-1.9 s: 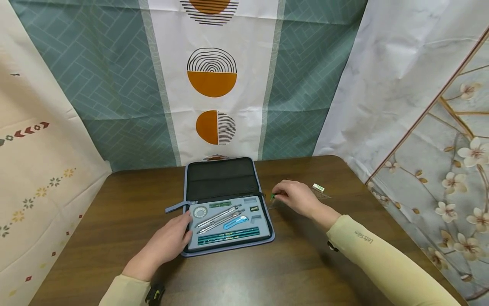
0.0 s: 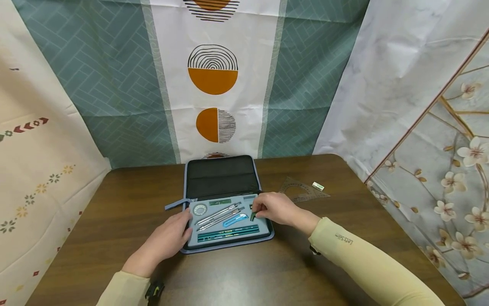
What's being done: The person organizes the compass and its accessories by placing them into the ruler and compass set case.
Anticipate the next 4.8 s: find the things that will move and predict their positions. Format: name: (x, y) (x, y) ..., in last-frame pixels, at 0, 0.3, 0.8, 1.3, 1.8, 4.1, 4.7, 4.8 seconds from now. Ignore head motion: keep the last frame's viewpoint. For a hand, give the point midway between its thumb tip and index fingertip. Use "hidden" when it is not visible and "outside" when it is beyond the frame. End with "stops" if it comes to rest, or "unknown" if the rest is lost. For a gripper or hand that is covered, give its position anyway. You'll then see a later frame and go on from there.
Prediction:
small white eraser: (318, 185) (318, 185) (318, 185) (318, 185) hidden (315, 184) (299, 183) (295, 184)
right hand: (253, 216) (253, 217) (254, 217) (276, 196) (301, 185) (315, 186) (299, 185) (295, 185)

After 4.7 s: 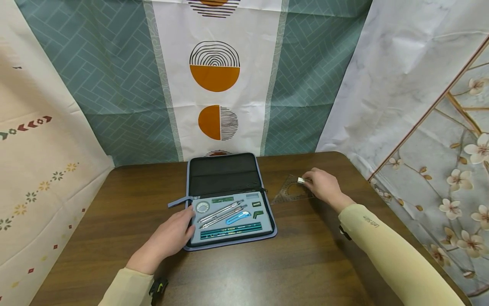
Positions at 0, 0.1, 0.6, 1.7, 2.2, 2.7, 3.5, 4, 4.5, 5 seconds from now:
small white eraser: (302, 180) (298, 181) (279, 185) (251, 195) stops
right hand: (301, 182) (298, 183) (279, 187) (253, 195) (252, 197) (252, 198) (252, 198) (253, 201) (257, 203) (257, 204)

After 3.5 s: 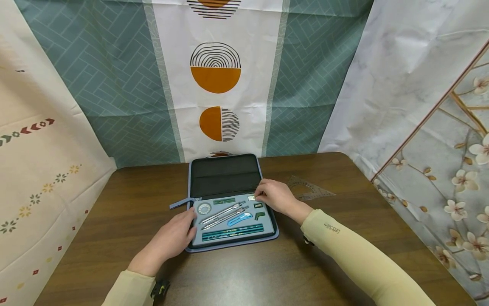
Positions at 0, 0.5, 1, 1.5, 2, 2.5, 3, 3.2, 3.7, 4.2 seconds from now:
right hand: (253, 199) (255, 202) (258, 204) (258, 206) (258, 205) (258, 205) (258, 206) (259, 206) (259, 205) (266, 199)

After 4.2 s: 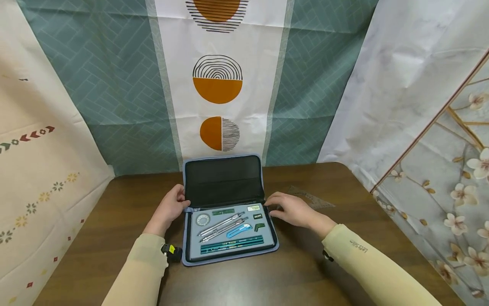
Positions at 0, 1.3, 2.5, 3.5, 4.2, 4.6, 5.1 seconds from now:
transparent triangular set square: (304, 197) (304, 197) (304, 197) (297, 204) (307, 202) (307, 192) (282, 170)
right hand: (266, 210) (305, 196) (307, 198) (311, 199) (317, 199) (321, 188) (294, 171)

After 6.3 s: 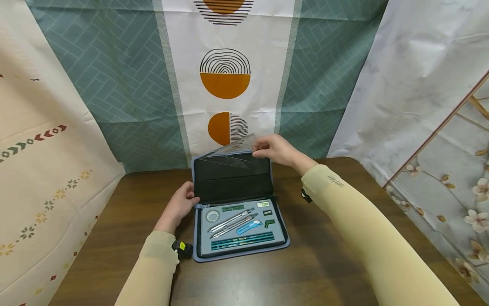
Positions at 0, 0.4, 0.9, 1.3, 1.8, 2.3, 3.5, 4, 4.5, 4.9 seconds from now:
transparent triangular set square: (239, 154) (237, 156) (236, 161) (233, 167) (234, 172) (232, 176) (232, 179) (239, 188) stops
right hand: (251, 154) (248, 156) (248, 161) (246, 166) (245, 173) (243, 176) (244, 176) (252, 178) (272, 188) (284, 197)

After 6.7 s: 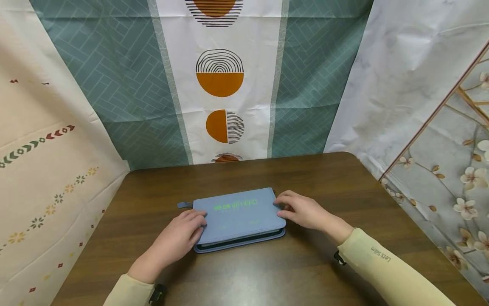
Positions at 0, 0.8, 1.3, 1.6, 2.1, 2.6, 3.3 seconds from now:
left hand: (202, 229) (232, 236) (240, 233) stops
right hand: (274, 210) (272, 219) (270, 218) (275, 202) (273, 193) (274, 193) (276, 197)

